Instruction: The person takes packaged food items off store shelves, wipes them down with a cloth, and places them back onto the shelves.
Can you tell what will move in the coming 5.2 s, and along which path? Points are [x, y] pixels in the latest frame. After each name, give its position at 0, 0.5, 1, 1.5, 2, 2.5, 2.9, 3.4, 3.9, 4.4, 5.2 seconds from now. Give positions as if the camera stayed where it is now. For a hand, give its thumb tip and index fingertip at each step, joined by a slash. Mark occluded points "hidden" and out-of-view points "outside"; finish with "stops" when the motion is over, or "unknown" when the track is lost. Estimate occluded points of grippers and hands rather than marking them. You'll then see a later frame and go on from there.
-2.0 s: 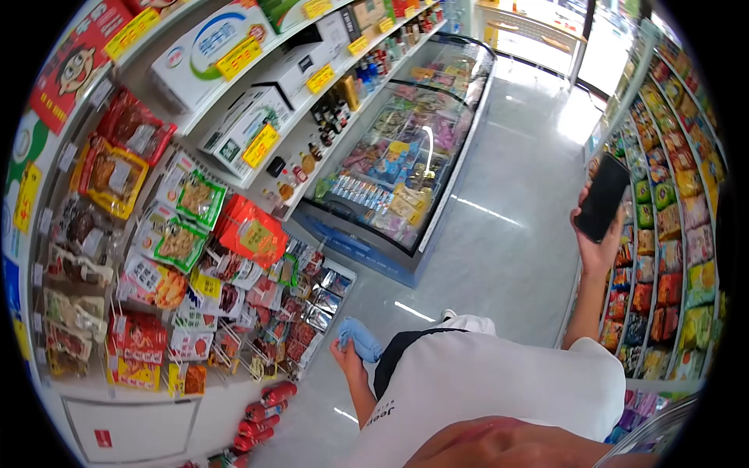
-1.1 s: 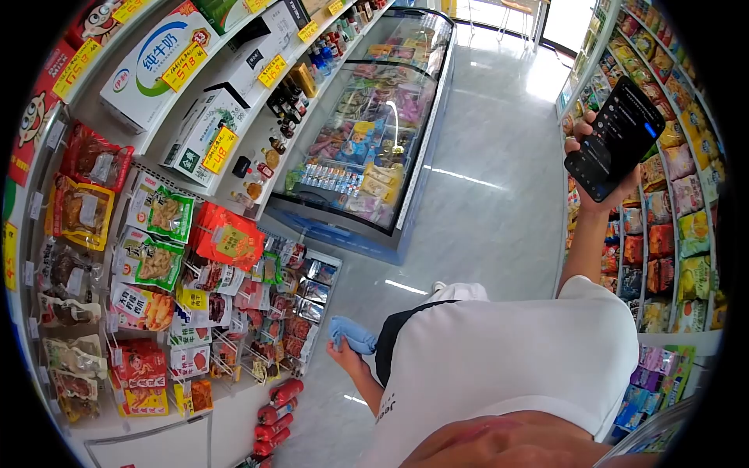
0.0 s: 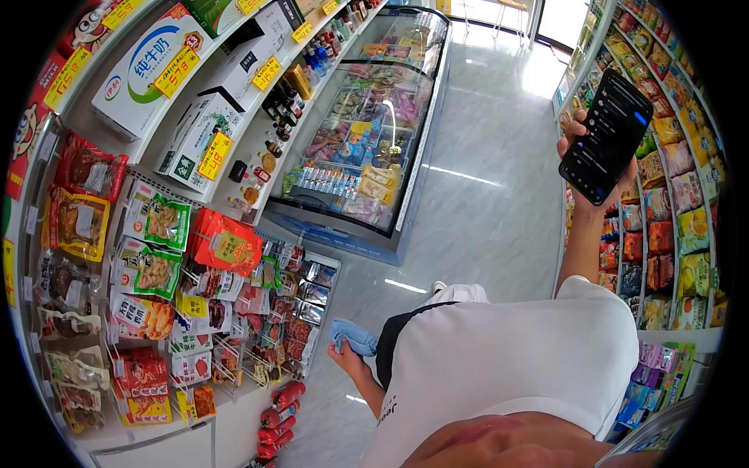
black smartphone: [605, 137] [602, 134] [594, 131] [530, 150] hidden hidden hidden hidden hidden hidden hidden
blue cloth: [353, 336] [355, 336] [356, 336] [360, 332] [368, 319] [382, 288] [377, 309] [326, 298] [306, 277] [287, 261] [262, 203]
left hand: [344, 339]/[334, 339] [344, 339]/[335, 339] [345, 339]/[336, 340] [349, 335]/[339, 336] [358, 323]/[347, 326] [372, 292]/[360, 293] [369, 313]/[358, 315] [322, 304]/[305, 302] [130, 438]/[100, 403] unknown
right hand: [637, 166]/[600, 102] [633, 161]/[594, 101] [627, 152]/[586, 100] [537, 140]/[525, 116] [496, 284]/[490, 283] [489, 258]/[485, 261] [489, 254]/[489, 258] [378, 248]/[378, 251] [306, 286]/[305, 280] [287, 269]/[287, 261] [262, 210]/[266, 207]

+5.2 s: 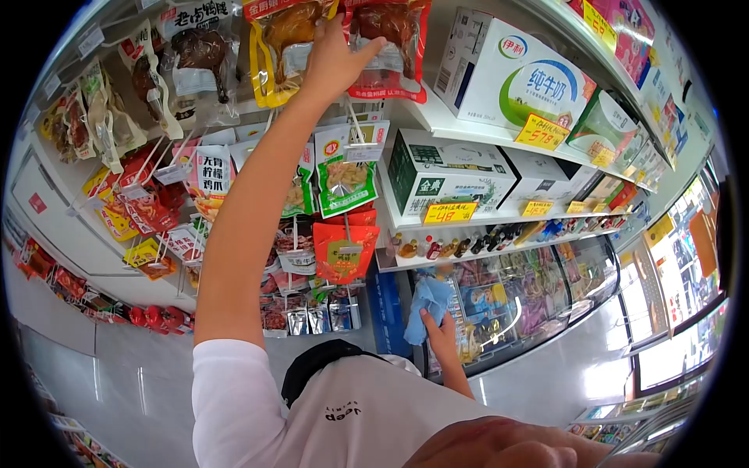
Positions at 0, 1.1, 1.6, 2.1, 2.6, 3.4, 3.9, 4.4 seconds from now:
blue cloth: [428, 305] [429, 306] [433, 302] [348, 315] [333, 326] [292, 361] [308, 365] [344, 341]
red duck leg packet: [386, 47] [421, 58] [349, 278] [321, 317] [299, 319] [305, 320] [304, 319] [307, 334]
left hand: [378, 41]/[353, 17] [393, 24]/[386, 16] [336, 288]/[340, 270] [311, 328]/[314, 312] [288, 325]/[298, 309] [258, 326]/[293, 321] [263, 324]/[290, 314] [283, 341]/[308, 327]
right hand: [423, 312]/[425, 308] [425, 311]/[424, 310] [431, 304]/[432, 297] [346, 330]/[355, 311] [337, 342]/[341, 321] [299, 376]/[297, 352] [316, 377]/[315, 357] [347, 353]/[351, 336]

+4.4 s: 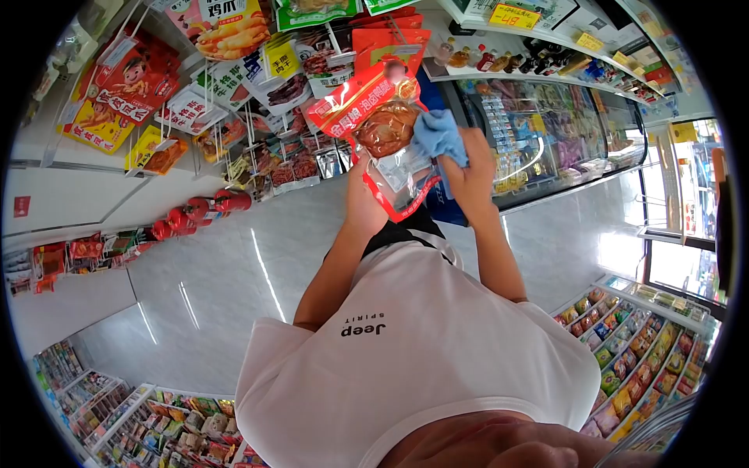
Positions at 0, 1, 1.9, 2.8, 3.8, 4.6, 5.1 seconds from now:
blue cloth: [439, 137] [461, 111] [415, 122] [398, 165] [438, 136] [460, 118] [396, 151]
red duck leg packet: [382, 140] [409, 170] [406, 172] [410, 130] [393, 140] [412, 157] [420, 126]
left hand: [361, 149]/[386, 128] [378, 180]/[393, 163] [391, 162]/[403, 151] [351, 143]/[403, 134] [392, 164]/[390, 137] [399, 181]/[403, 156] [404, 182]/[407, 153]
right hand: [443, 153]/[449, 128] [463, 133]/[468, 103] [415, 150]/[421, 112] [408, 184]/[408, 148] [446, 155]/[454, 120] [460, 140]/[466, 113] [403, 173]/[406, 133]

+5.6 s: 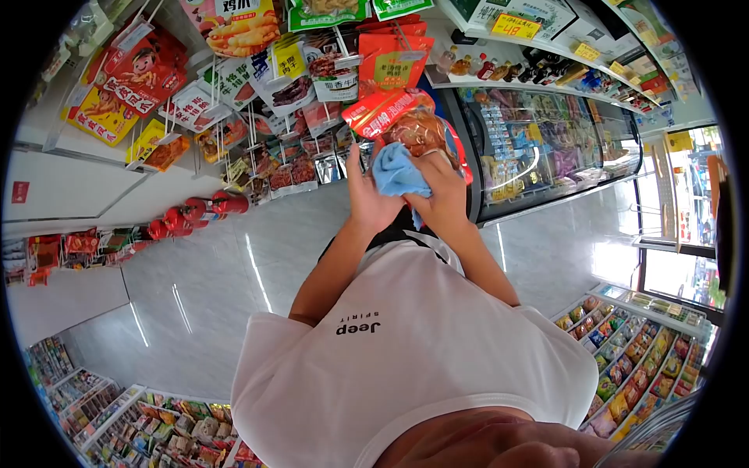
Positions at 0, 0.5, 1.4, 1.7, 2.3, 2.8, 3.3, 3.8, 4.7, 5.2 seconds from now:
blue cloth: [399, 172] [401, 199] [448, 159] [450, 151] [454, 178] [471, 165] [487, 153] [468, 131] [434, 125] [413, 143]
red duck leg packet: [411, 132] [382, 127] [391, 138] [394, 140] [424, 161] [423, 176] [406, 163] [419, 175] [425, 188] [415, 177]
left hand: [346, 145]/[392, 132] [352, 139]/[368, 116] [398, 165]/[383, 139] [403, 172]/[394, 149] [415, 175]/[411, 134] [423, 189]/[392, 127] [395, 168]/[367, 121] [420, 186]/[388, 125] [429, 193]/[399, 124] [411, 175]/[390, 129]
right hand: [404, 191]/[406, 156] [413, 208]/[407, 182] [460, 170]/[465, 140] [454, 162]/[463, 137] [447, 174]/[444, 147] [448, 174]/[419, 170] [483, 159]/[492, 143] [468, 150]/[476, 121] [440, 143]/[443, 109] [426, 161]/[424, 128]

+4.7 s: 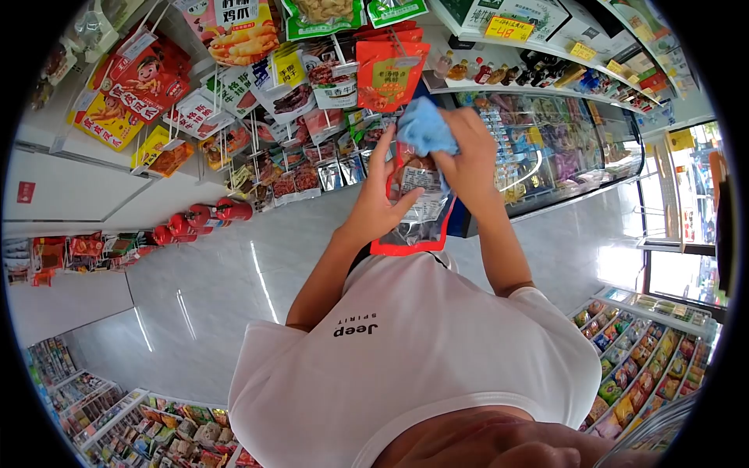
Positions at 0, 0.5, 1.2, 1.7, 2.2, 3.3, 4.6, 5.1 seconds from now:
blue cloth: [425, 128] [405, 146] [385, 189] [413, 193] [438, 147] [434, 173] [422, 168] [472, 183]
red duck leg packet: [418, 190] [410, 179] [391, 138] [379, 136] [389, 150] [393, 156] [404, 157] [420, 170]
left hand: [422, 195]/[392, 128] [405, 177]/[384, 133] [359, 146]/[356, 124] [345, 146]/[340, 124] [356, 154]/[354, 130] [346, 153]/[353, 129] [385, 171]/[378, 144] [402, 174]/[365, 134]
right hand: [431, 145]/[433, 111] [419, 164]/[416, 131] [398, 207]/[395, 184] [424, 203]/[422, 177] [436, 164]/[443, 141] [444, 183]/[446, 161] [420, 176]/[422, 140] [451, 156]/[431, 143]

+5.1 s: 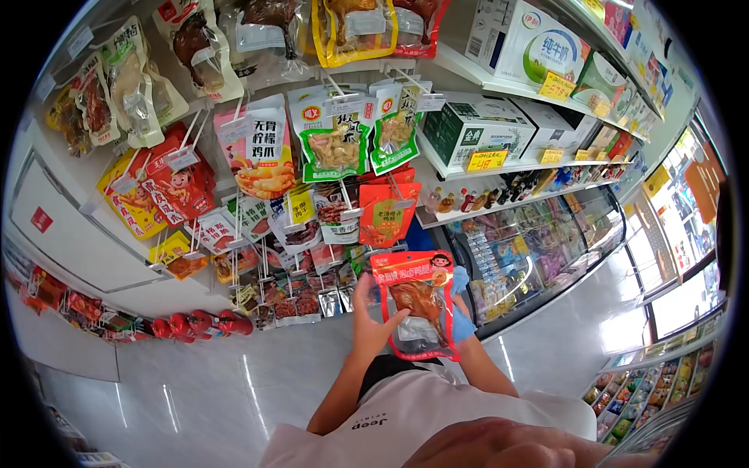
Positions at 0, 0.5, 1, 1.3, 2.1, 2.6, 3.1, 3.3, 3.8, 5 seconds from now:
blue cloth: [461, 310] [485, 276] [508, 269] [504, 246] [498, 236] [496, 237] [487, 233] [481, 231] [474, 236] [466, 233]
red duck leg packet: [417, 304] [436, 260] [496, 38] [492, 15] [488, 10] [445, 11] [462, 2] stops
yellow meat leg packet: [355, 28] [355, 28] [355, 28] [355, 28] [355, 28] [355, 28] [355, 28] [355, 28] outside outside
left hand: [402, 310]/[371, 277] [422, 261]/[404, 229] [465, 18]/outside outside outside outside [375, 7]/outside [360, 23]/outside [354, 23]/[333, 19] [373, 3]/[355, 5]
right hand: [442, 290]/[425, 280] [488, 272]/[473, 264] [514, 263]/[499, 258] [507, 239]/[494, 233] [504, 229]/[492, 225] [501, 230]/[490, 227] [492, 225]/[479, 225] [484, 222]/[471, 222] [477, 227]/[465, 226] [469, 224]/[457, 225]

